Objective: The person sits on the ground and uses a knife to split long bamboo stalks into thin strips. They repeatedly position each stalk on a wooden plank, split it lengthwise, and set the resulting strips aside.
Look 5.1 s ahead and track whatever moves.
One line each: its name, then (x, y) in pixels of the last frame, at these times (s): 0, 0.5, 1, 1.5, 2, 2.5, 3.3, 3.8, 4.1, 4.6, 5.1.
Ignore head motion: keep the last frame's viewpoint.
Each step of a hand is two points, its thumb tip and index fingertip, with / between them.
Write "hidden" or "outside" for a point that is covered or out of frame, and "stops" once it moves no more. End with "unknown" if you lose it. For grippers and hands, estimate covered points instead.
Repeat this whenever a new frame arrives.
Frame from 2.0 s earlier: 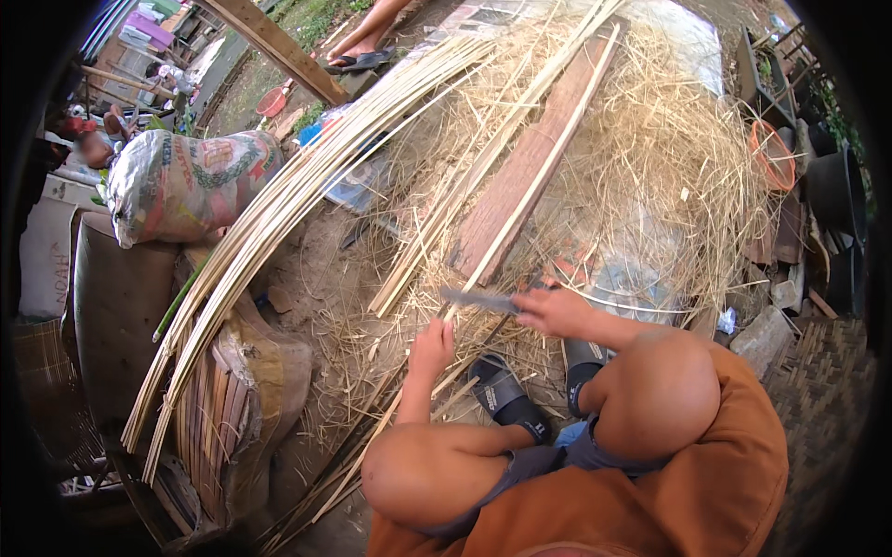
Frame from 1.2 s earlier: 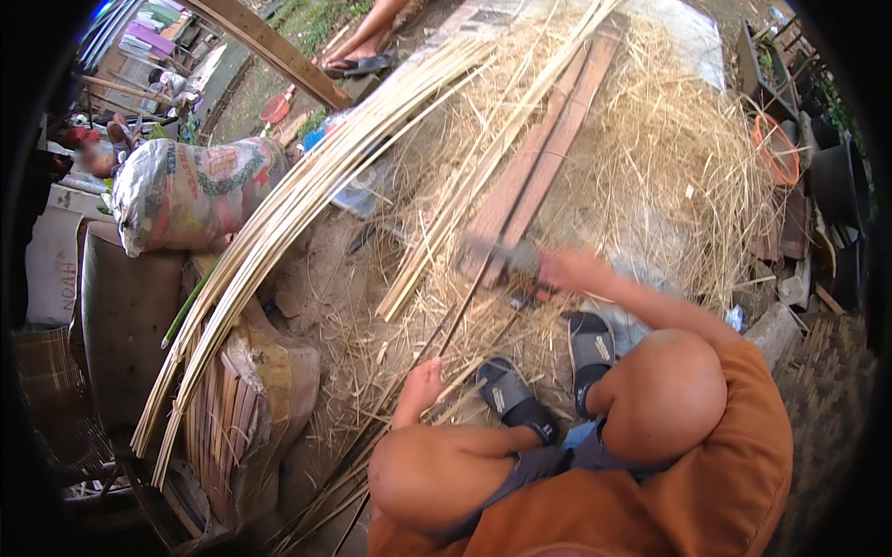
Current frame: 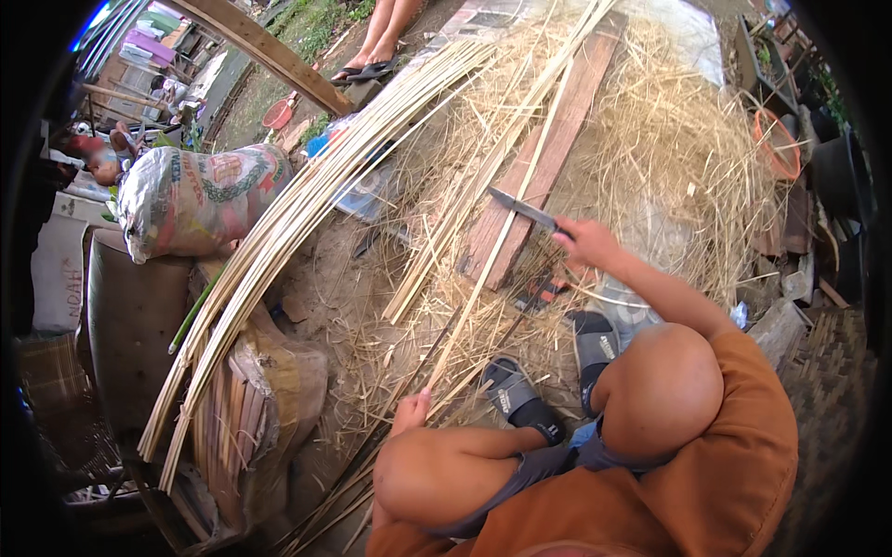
knife with dark handle: (541, 219) (518, 256) (540, 220) (545, 211) (565, 181) (539, 217) (537, 224) (504, 315) (577, 176) (573, 198) (577, 210)
thin bamboo strip: (474, 295) (458, 324) (463, 328) (450, 343) (456, 333) (443, 364) (441, 338) (444, 346) (426, 375) (414, 405) hidden
left hand: (425, 389)/(426, 406) (452, 347)/(457, 363) (453, 338)/(456, 347) (446, 355)/(444, 364) (451, 340)/(454, 357) (441, 365)/(441, 382) (450, 342)/(441, 350) (441, 358)/(440, 374) (426, 378)/(425, 399) (402, 436)/(404, 436) (376, 303)/(375, 298)
right hand: (549, 249)/(548, 232) (552, 259)/(548, 240) (554, 242)/(552, 225) (563, 236)/(564, 222) (584, 209)/(585, 198) (569, 237)/(564, 225) (567, 233)/(565, 217) (550, 262)/(549, 246) (585, 203)/(585, 192) (588, 216)/(591, 204) (586, 233)/(590, 220)

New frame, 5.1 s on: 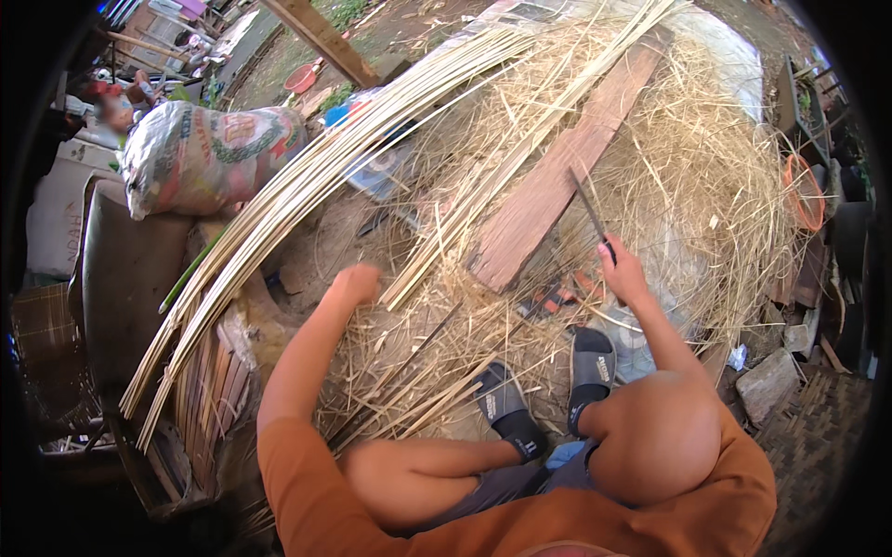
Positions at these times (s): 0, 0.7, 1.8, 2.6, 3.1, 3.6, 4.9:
knife with dark handle: (596, 223) (598, 239) (515, 266) (533, 230) (529, 245) (526, 258) (557, 257)
thin bamboo strip: hidden (423, 136) (562, 191) (572, 177) (572, 173) stops
left hand: (375, 287)/(375, 282) (424, 148)/(413, 145) (572, 174)/(574, 173) (581, 167)/(578, 165) (578, 170)/(578, 168) (587, 166)/(582, 172) (476, 305)/(464, 316)
right hand: (602, 249)/(608, 235) (598, 267)/(608, 250) (552, 322)/(548, 310) (560, 300)/(555, 290) (538, 366)/(529, 343) (571, 295)/(567, 292) (579, 289)/(583, 269)

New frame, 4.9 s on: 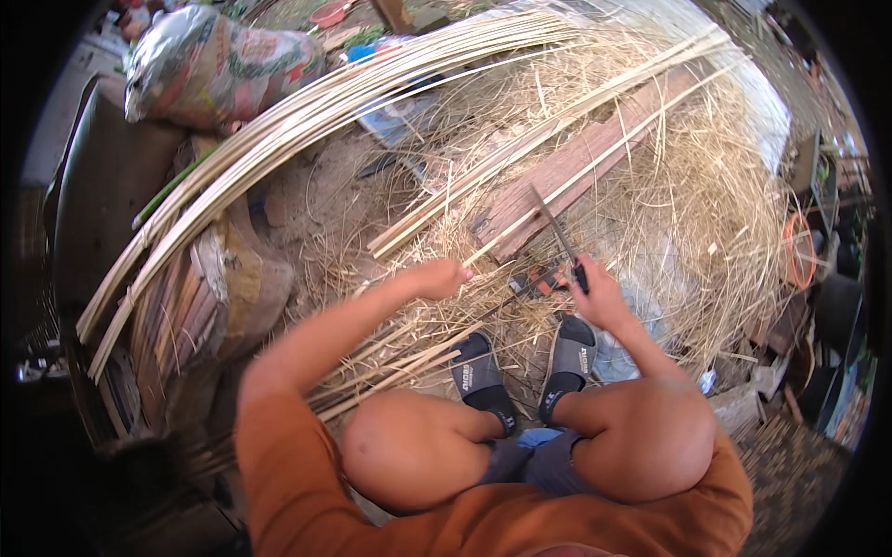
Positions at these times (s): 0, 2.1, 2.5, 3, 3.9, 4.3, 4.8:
knife with dark handle: (563, 241) (560, 230) (510, 287) (624, 193) (683, 185) (656, 181) (678, 179)
thin bamboo strip: (599, 160) (549, 198) (564, 193) (525, 219) (546, 203) (538, 217) (526, 223)
left hand: (472, 270)/(456, 279) (443, 295)/(430, 301) (406, 316)/(399, 338) (377, 344)/(366, 352) (432, 295)/(423, 306) (420, 306)/(413, 323) (416, 320)/(406, 331)
right hand: (578, 278)/(585, 260) (579, 265)/(584, 250) (549, 292)/(554, 268) (611, 224)/(617, 208) (670, 210)/(672, 211) (645, 207)/(650, 203) (660, 200)/(664, 200)

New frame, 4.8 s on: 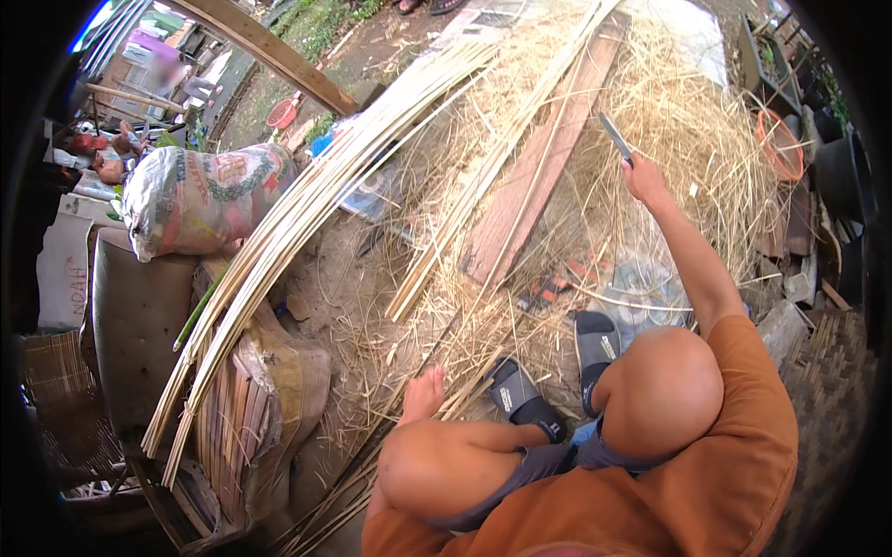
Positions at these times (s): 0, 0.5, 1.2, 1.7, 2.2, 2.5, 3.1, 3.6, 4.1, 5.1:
knife with dark handle: (620, 143) (531, 226) (602, 149) (565, 193) (586, 158) (535, 236) (615, 121) (519, 273) (502, 288) (538, 210)
thin bamboo strip: (505, 248) (489, 264) (496, 296) (482, 264) (491, 265) (494, 252) (485, 292) (477, 282) (468, 294) (443, 334)
left hand: (440, 368)/(437, 380) (429, 376)/(433, 397) (403, 411)/(403, 427) (420, 379)/(416, 389) (439, 349)/(437, 359) (448, 336)/(446, 348) (401, 411)/(403, 424) (450, 339)/(440, 347) (429, 364)/(429, 384) (424, 365)/(425, 382)
right hand: (613, 171)/(618, 169) (551, 256)/(547, 241) (608, 173)/(611, 169) (573, 223)/(572, 207) (597, 192)/(597, 185) (547, 263)/(545, 244) (607, 144)/(615, 141) (546, 295)/(545, 273) (544, 276)/(541, 261) (567, 222)/(566, 208)

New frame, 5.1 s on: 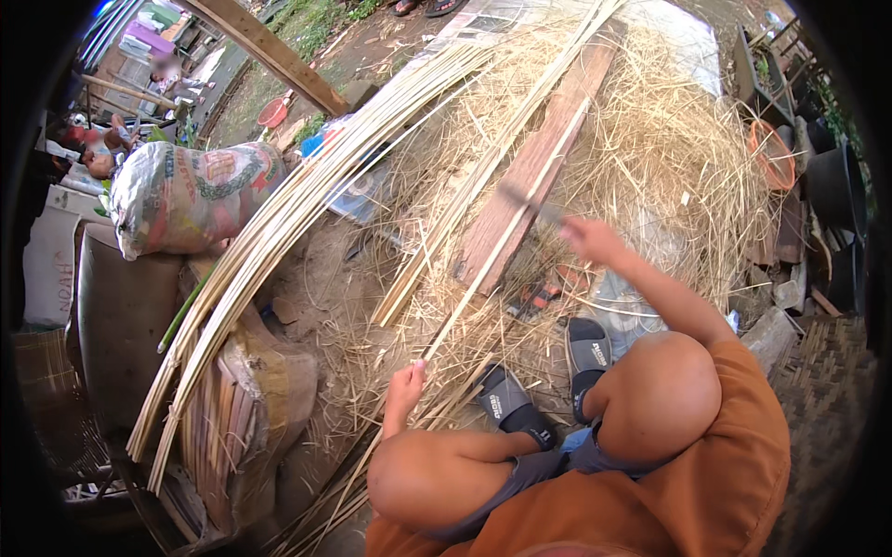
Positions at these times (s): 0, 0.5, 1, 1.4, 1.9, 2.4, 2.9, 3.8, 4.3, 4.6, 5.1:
knife with dark handle: (546, 212) (499, 305) (505, 306) (553, 206) (515, 279) (588, 176) (574, 194) (588, 208) (589, 209) (586, 212) (581, 217)
thin bamboo strip: (443, 333) (453, 327) (453, 323) (435, 371) (459, 329) (444, 353) (441, 356) (420, 411) hidden hidden hidden
left hand: (423, 364)/(423, 381) (456, 341)/(449, 343) (447, 338)/(444, 352) (432, 378)/(430, 390) (462, 335)/(452, 344) (451, 349)/(447, 357) (443, 350)/(442, 371) (409, 424)/(409, 425) (364, 446)/(354, 440) (364, 318)/(362, 320) (382, 272)/(377, 268)
right hand: (575, 226)/(575, 212) (544, 302)/(537, 284) (546, 290)/(543, 269) (579, 227)/(578, 213) (544, 297)/(541, 274) (593, 210)/(595, 200) (584, 229)/(586, 219) (597, 229)/(601, 215) (597, 232)/(601, 218) (593, 236)/(597, 225) (589, 241)/(594, 227)

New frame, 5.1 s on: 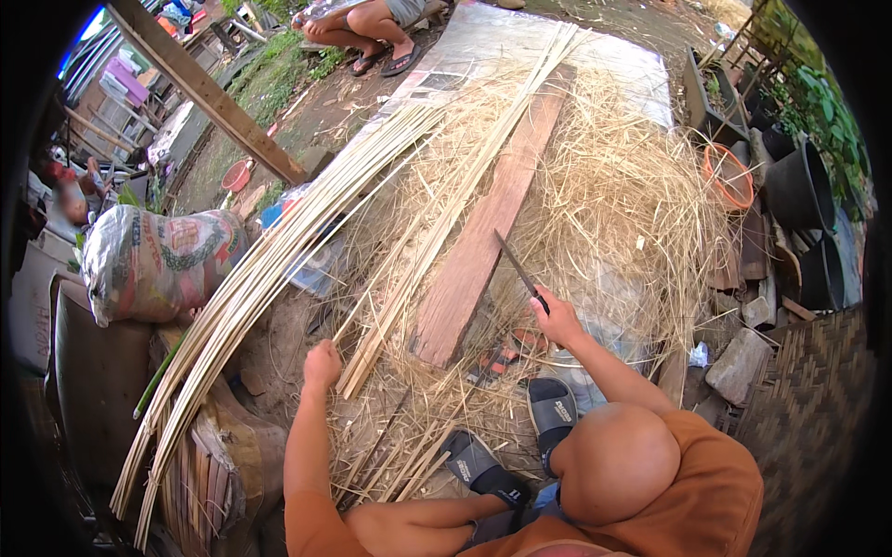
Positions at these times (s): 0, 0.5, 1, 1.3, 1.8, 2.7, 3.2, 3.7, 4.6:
knife with dark handle: (525, 278) (532, 284) (485, 350) (494, 352) (450, 345) (462, 301) (469, 275) (455, 358) (469, 306)
bamboo strip with dark skin: (411, 234) (432, 161) (511, 215) (519, 212) (494, 241) stops
left hand: (336, 350)/(332, 345) (342, 313)/(341, 317) (426, 316)/(411, 323) (489, 256)/(475, 254) (493, 243)/(492, 244) (508, 227)/(504, 227) (508, 231)/(510, 229) (510, 223)/(507, 234) (510, 219)/(507, 229)
right hand: (536, 302)/(540, 286) (525, 318)/(535, 304) (497, 367)/(495, 369) (497, 368)/(494, 369) (499, 394)/(490, 382) (503, 400)/(504, 402) (495, 367)/(495, 361) (497, 384)/(492, 368) (506, 364)/(506, 351)

